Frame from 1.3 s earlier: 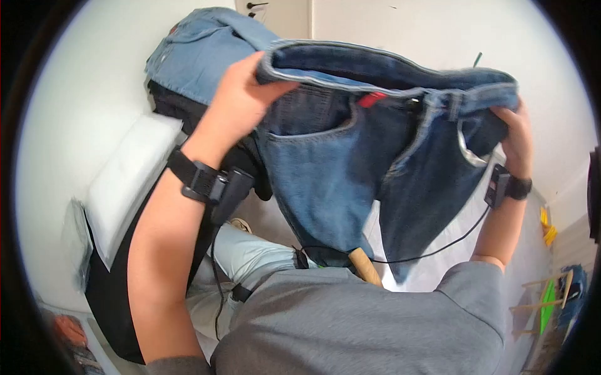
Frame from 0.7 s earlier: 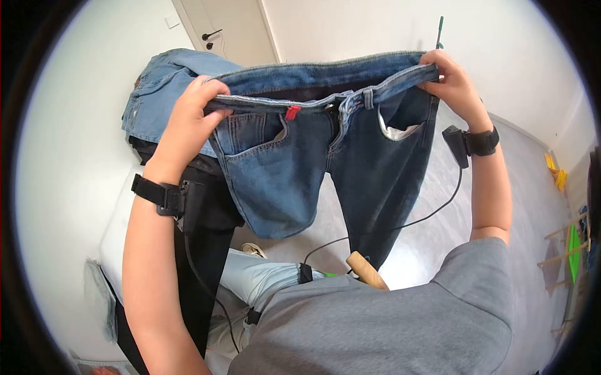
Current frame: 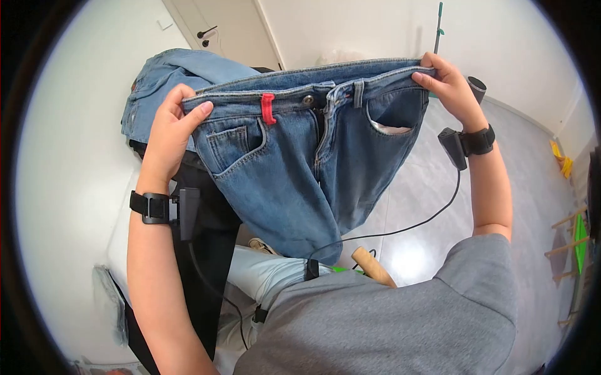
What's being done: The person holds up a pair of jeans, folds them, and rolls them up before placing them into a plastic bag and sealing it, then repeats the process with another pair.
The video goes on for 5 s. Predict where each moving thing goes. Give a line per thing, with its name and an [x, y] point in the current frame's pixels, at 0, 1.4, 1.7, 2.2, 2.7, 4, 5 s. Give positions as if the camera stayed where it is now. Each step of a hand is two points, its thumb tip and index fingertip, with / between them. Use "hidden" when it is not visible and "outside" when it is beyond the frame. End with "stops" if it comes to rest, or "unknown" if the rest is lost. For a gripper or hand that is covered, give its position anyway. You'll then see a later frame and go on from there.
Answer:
blue jeans with a red belt loop: [305, 159] [295, 156] [296, 159] [297, 170] [321, 164] [309, 168] [273, 218]
left hand: [210, 103]/[206, 104] [191, 50]/[234, 88] [199, 53]/[238, 90] [232, 58]/[245, 69] [317, 141]/[299, 133] [291, 117]/[278, 106] [258, 167]/[255, 141]
right hand: [413, 75]/[426, 79] [280, 48]/[253, 65] [254, 75]/[237, 71] [260, 87]/[243, 79] [319, 57]/[322, 48] [349, 195]/[346, 177] [347, 233]/[344, 230]

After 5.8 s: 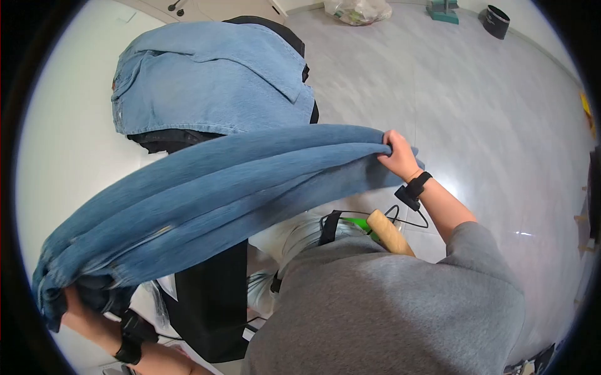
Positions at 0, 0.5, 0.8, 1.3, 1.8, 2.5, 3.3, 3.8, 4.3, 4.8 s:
blue jeans with a red belt loop: [225, 192] [172, 308] [155, 311] [183, 278] [170, 262] [158, 266] [182, 273] [184, 275] [188, 278] [167, 270]
left hand: [65, 274]/[55, 267] outside outside/[164, 374] [189, 346]/[187, 345] [197, 351]/[198, 354] [173, 344]/[167, 342] [169, 312]/[171, 312] [166, 320]/[167, 319] [183, 332]/[183, 333] [170, 329]/[169, 332]
right hand: [380, 156]/[383, 145] [365, 108]/[356, 92] [132, 92]/[121, 80] [174, 121]/[162, 105] [166, 134]/[167, 113] [157, 136]/[143, 129] [156, 133]/[157, 123] [166, 122]/[167, 104] [173, 114]/[189, 90] [146, 98]/[158, 76]

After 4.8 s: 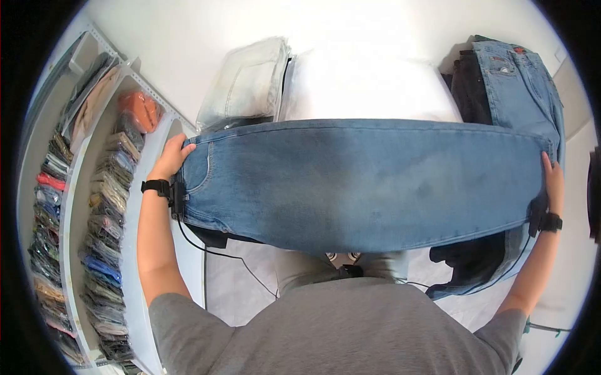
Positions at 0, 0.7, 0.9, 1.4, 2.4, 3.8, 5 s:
blue jeans with a red belt loop: [362, 183] [347, 187] [347, 194] [348, 192] [337, 202] [354, 203] [399, 201]
left hand: [194, 145]/[185, 142] [294, 252]/[300, 228] [302, 237]/[310, 224] [302, 216]/[296, 216] [280, 256]/[297, 245] [282, 245]/[295, 233] [291, 249]/[296, 236]
right hand: [545, 154]/[552, 163] [527, 189]/[537, 187] [403, 248]/[402, 234] [305, 245]/[315, 224] [366, 277]/[356, 271] [474, 224]/[468, 206] [528, 171]/[527, 154]

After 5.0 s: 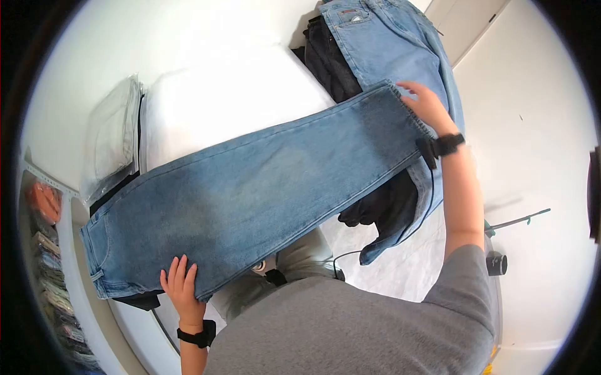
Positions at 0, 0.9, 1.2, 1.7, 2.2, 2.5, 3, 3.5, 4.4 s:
blue jeans with a red belt loop: [263, 192] [257, 191] [248, 179] [223, 199] [202, 205] [198, 196] [202, 192] [192, 192] [192, 195]
left hand: [198, 280]/[194, 267] [198, 280]/[192, 265] [199, 273]/[198, 254] [192, 278]/[194, 264] [188, 281]/[182, 265] [164, 267]/[159, 257] [182, 233]/[172, 232] [174, 223]/[171, 235] [108, 258]/[111, 257]
right hand: [405, 101]/[398, 86] [389, 70]/[403, 70] [392, 66]/[405, 66] [316, 173]/[307, 147] [242, 246]/[226, 237] [229, 228]/[227, 218] [231, 204]/[246, 199] [211, 222]/[193, 209] [196, 234]/[179, 224]

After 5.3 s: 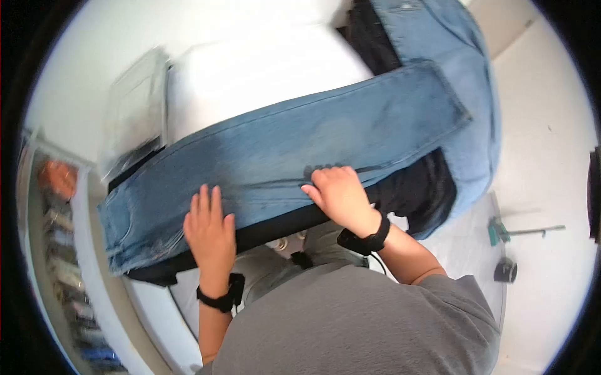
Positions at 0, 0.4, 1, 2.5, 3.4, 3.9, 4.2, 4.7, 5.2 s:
blue jeans with a red belt loop: [286, 155] [304, 151] [259, 175] [248, 171] [217, 178] [212, 183] [214, 183] [229, 169] [266, 148]
left hand: [228, 217]/[215, 191] [226, 216]/[214, 190] [227, 215]/[213, 191] [219, 228]/[222, 203] [226, 226]/[214, 203] [144, 264]/[135, 262] [128, 264]/[138, 258] [134, 187]/[109, 184] [239, 226]/[231, 185]
right hand: [306, 190]/[321, 186] [459, 124]/[472, 126] [382, 96]/[379, 96] [374, 177]/[348, 161] [249, 213]/[225, 192] [236, 226]/[219, 196] [236, 227]/[219, 197] [238, 227]/[222, 197] [253, 228]/[257, 206]

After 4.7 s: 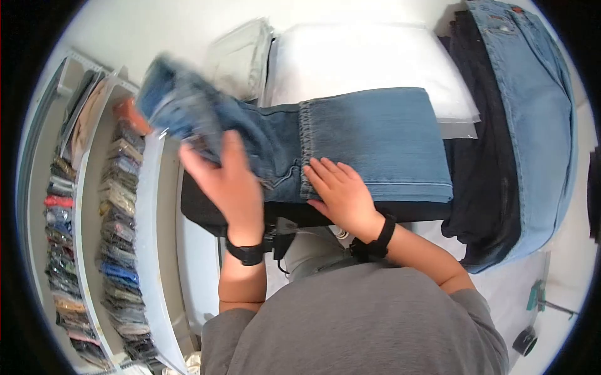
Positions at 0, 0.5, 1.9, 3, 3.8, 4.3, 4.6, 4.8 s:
blue jeans with a red belt loop: [324, 145] [362, 137] [373, 144] [372, 151] [368, 149] [367, 149] [372, 144] [380, 145]
left hand: [229, 135]/[202, 127] [317, 201]/[321, 160] [312, 188]/[296, 155] [302, 190]/[296, 160] [305, 193]/[304, 158] [310, 196]/[308, 160] [316, 193]/[288, 156] [314, 192]/[302, 159]
right hand: [314, 202]/[308, 169] [328, 207]/[338, 188] [430, 104]/[417, 106] [452, 192]/[446, 165] [447, 190]/[441, 169] [428, 152]/[426, 159] [441, 122]/[429, 121] [454, 133]/[444, 127]

